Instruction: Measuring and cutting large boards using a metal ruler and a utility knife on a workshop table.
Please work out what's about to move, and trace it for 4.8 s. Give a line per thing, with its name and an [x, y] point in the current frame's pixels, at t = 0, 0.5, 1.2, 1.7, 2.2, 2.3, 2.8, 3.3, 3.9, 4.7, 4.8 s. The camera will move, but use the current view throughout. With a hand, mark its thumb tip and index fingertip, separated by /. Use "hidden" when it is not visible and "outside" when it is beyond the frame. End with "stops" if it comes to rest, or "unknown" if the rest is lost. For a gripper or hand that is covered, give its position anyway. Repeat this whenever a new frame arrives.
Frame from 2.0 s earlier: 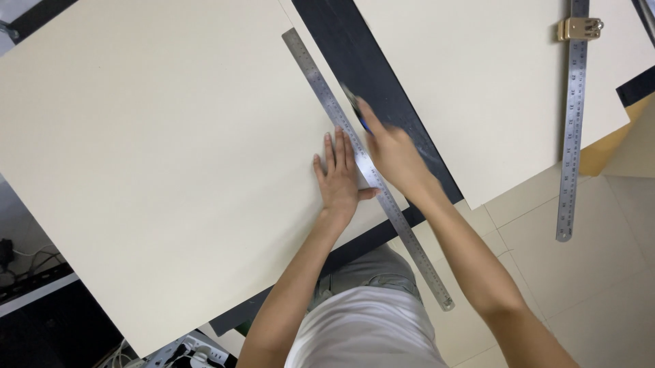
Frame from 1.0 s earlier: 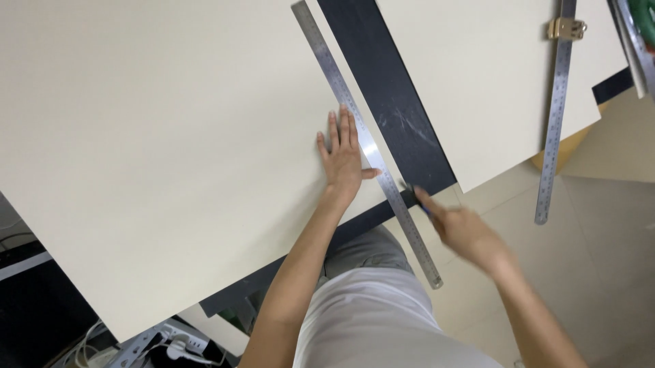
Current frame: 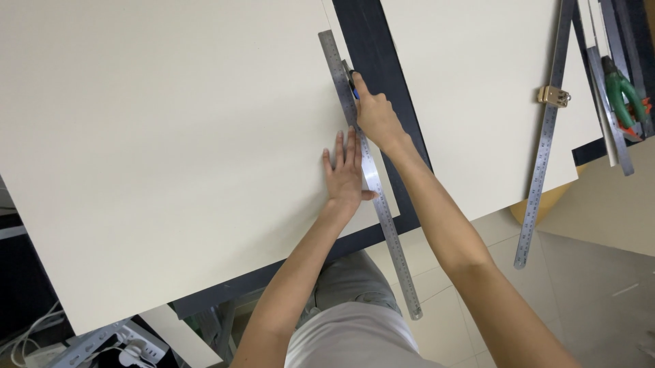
blue utility knife: [352, 82] [387, 194] [348, 82] [391, 216] [356, 69] [351, 72] [357, 94] [415, 136] [400, 144] [428, 228] [470, 224]
plain steel ruler: [370, 175] [370, 175] [370, 175] [370, 175] [370, 175] [370, 175] [370, 175] [374, 191] [363, 159] [376, 163] [403, 145]
large cream board: [174, 128] [174, 128] [174, 128] [174, 128] [174, 128] [174, 128] [174, 128] [174, 128] [180, 135] [194, 131] [208, 130]
thin cream board strip: hidden hidden hidden hidden hidden hidden hidden [352, 93] [348, 55] [538, 53] [538, 53]
left hand: [374, 197]/[358, 137] [375, 197]/[357, 138] [373, 197]/[357, 139] [375, 197]/[357, 140] [375, 198]/[358, 140] [374, 197]/[357, 140] [374, 195]/[357, 137] [373, 202]/[355, 143] [59, 217]/[14, 225] [68, 252]/[60, 246] [80, 263]/[72, 252]
right hand: [362, 103]/[355, 74] [396, 220]/[384, 191] [359, 103]/[353, 74] [398, 245]/[389, 211] [366, 96]/[362, 64] [360, 98]/[355, 68] [367, 117]/[356, 90] [401, 165]/[419, 158] [386, 173]/[398, 165] [398, 243]/[410, 242] [431, 232]/[442, 231]

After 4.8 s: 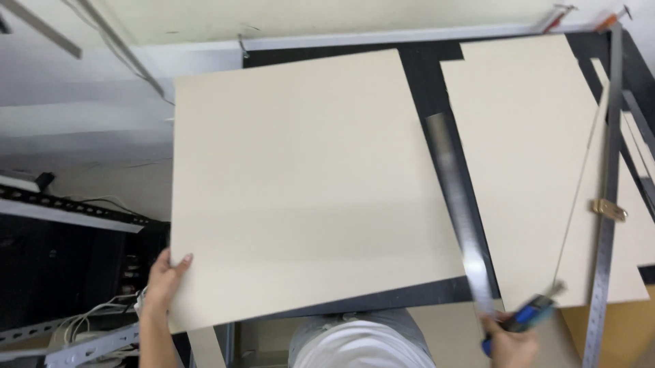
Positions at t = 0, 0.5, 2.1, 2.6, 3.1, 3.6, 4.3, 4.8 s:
blue utility knife: [527, 315] [584, 239] [458, 280] [313, 365] outside [494, 249] [566, 258] [654, 273]
plain steel ruler: [463, 225] [553, 210] hidden hidden hidden [543, 174] [543, 174] [594, 184]
large cream board: [302, 184] [308, 240] outside outside outside outside hidden hidden
narrow rectangular cream board: [527, 174] [527, 174] [527, 174] [527, 174] [527, 174] [527, 174] [569, 162] [531, 145]
left hand: [190, 256]/[184, 247] [215, 358]/[203, 348] outside outside unknown
right hand: [485, 316]/[496, 317] [564, 259]/[585, 252] [442, 299]/[438, 291] outside outside/[324, 367] [505, 274]/[509, 252] [549, 267]/[567, 275] [626, 290]/[643, 289]

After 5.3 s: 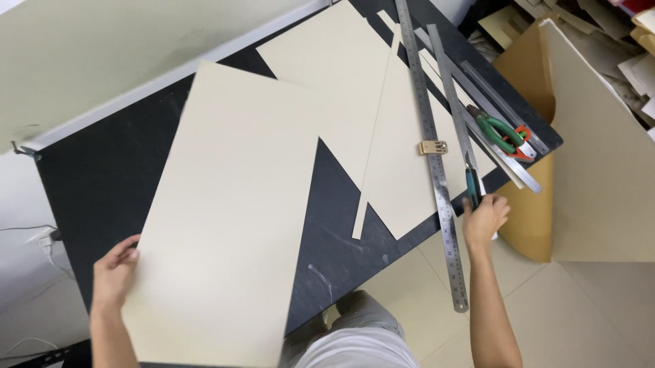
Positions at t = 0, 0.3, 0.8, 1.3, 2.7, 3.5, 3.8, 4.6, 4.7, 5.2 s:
blue utility knife: [472, 186] [447, 163] [395, 144] [312, 231] [325, 115] [328, 138] [304, 124] [311, 116] [311, 117] [323, 113]
plain steel ruler: [460, 128] [436, 125] stops
long steel ruler with brass stop: [430, 138] [430, 140] [380, 119] [235, 212] [141, 285] [97, 254] [107, 247] [119, 250] stops
narrow rectangular cream board: [225, 215] [205, 241] [209, 233] [209, 233] [208, 237] [200, 245] [176, 251] stops
left hand: [137, 252]/[138, 236] [120, 248]/[111, 228] [370, 231]/[361, 212] [125, 334]/[142, 311] [107, 320]/[98, 327] [57, 272]/[45, 281] [58, 271]/[56, 273] [62, 279]/[55, 275] [65, 277]/[57, 272] [67, 277]/[42, 266]
right hand: [464, 201]/[480, 198] [431, 188]/[447, 185] [369, 167]/[382, 163] [300, 260]/[311, 253] [321, 128]/[325, 129] [323, 151]/[324, 146] [294, 134]/[298, 134] [296, 131]/[313, 124] [296, 130]/[312, 124] [313, 133]/[327, 123]

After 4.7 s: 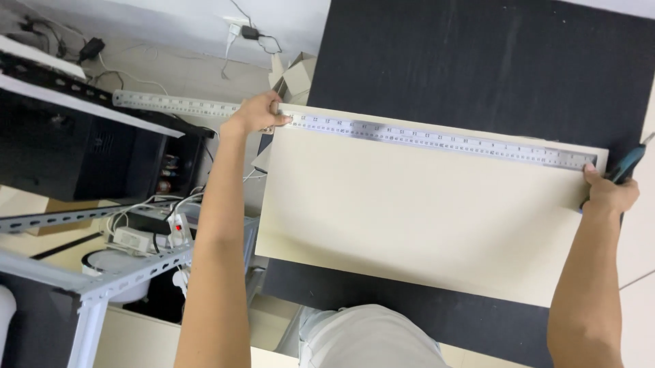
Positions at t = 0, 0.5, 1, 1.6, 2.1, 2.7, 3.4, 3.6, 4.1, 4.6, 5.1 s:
blue utility knife: [624, 167] [621, 163] [619, 154] [611, 150] [605, 169] [616, 171] [633, 175] [621, 181] [605, 166] [630, 143] [583, 165]
long steel ruler with brass stop: [333, 125] [324, 124] [329, 122] [318, 119] [329, 123] [332, 129] [333, 120] [340, 124] [338, 123] [331, 122] [328, 123]
left hand: [289, 120]/[281, 106] [285, 117]/[271, 87] [283, 115]/[267, 85] [278, 115]/[258, 80] [295, 120]/[232, 114] [299, 129]/[245, 116] [565, 189]/[576, 164] [564, 189]/[573, 165] [563, 186]/[569, 163] [556, 189]/[556, 168] [274, 94]/[262, 104]
right hand: [587, 162]/[610, 171] [581, 169]/[608, 173] [582, 158]/[602, 170] [573, 159]/[586, 161] [586, 156]/[594, 169] [584, 172]/[595, 168] [606, 180]/[632, 178] [609, 201]/[632, 175] [602, 189]/[605, 163] [607, 163]/[620, 156] [573, 181]/[589, 165]

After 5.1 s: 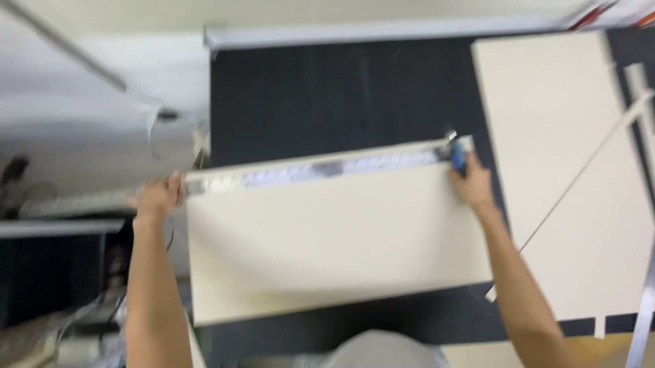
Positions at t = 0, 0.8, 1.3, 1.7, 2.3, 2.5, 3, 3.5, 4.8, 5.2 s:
blue utility knife: [457, 156] [474, 268] [475, 280] [480, 277] [481, 276] [477, 277] [471, 279] [493, 269] [559, 325] [438, 276]
long steel ruler with brass stop: [235, 183] [241, 297] [245, 310] [246, 315] [247, 303] [245, 305] [245, 306] [246, 315] [250, 310] [249, 316]
thin cream board strip: [571, 194] [571, 194] [571, 194] [571, 194] [571, 194] [571, 194] [571, 194] [571, 194] [600, 240] [630, 270]
left hand: [182, 171]/[176, 182] [173, 293]/[165, 308] [170, 305]/[166, 309] [175, 313]/[176, 317] [177, 297]/[174, 297] [175, 292]/[167, 293] [316, 291]/[307, 266] [420, 300]/[428, 276] [422, 297]/[430, 273] [390, 284]/[400, 265]
right hand: [455, 172]/[462, 155] [471, 286]/[477, 262] [474, 298]/[477, 271] [478, 297]/[484, 274] [478, 293]/[485, 267] [473, 294]/[480, 270] [468, 298]/[472, 270] [491, 288]/[501, 268] [548, 330]/[551, 310] [430, 287]/[444, 273]

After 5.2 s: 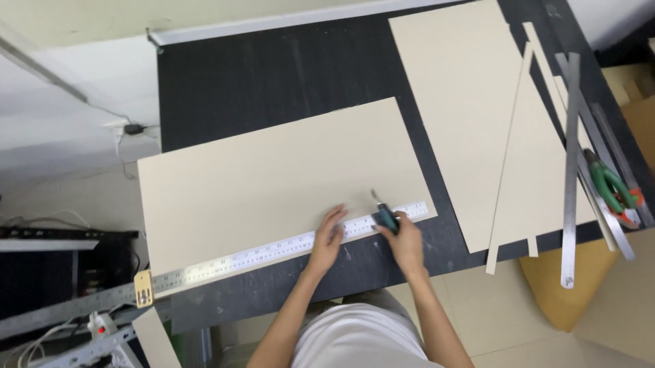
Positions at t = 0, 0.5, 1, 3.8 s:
blue utility knife: [386, 217] [385, 215] [396, 210] [463, 211]
long steel ruler with brass stop: [210, 270] [224, 266] [216, 255] [500, 169]
narrow rectangular cream board: [281, 194] [281, 194] [281, 194] [247, 174]
left hand: [342, 229]/[349, 210] [174, 271]/[150, 255] [134, 227]/[125, 231] [225, 225]/[211, 236]
right hand: [379, 227]/[392, 215] [375, 228]/[391, 217] [383, 216]/[393, 215] [463, 228]/[478, 207]

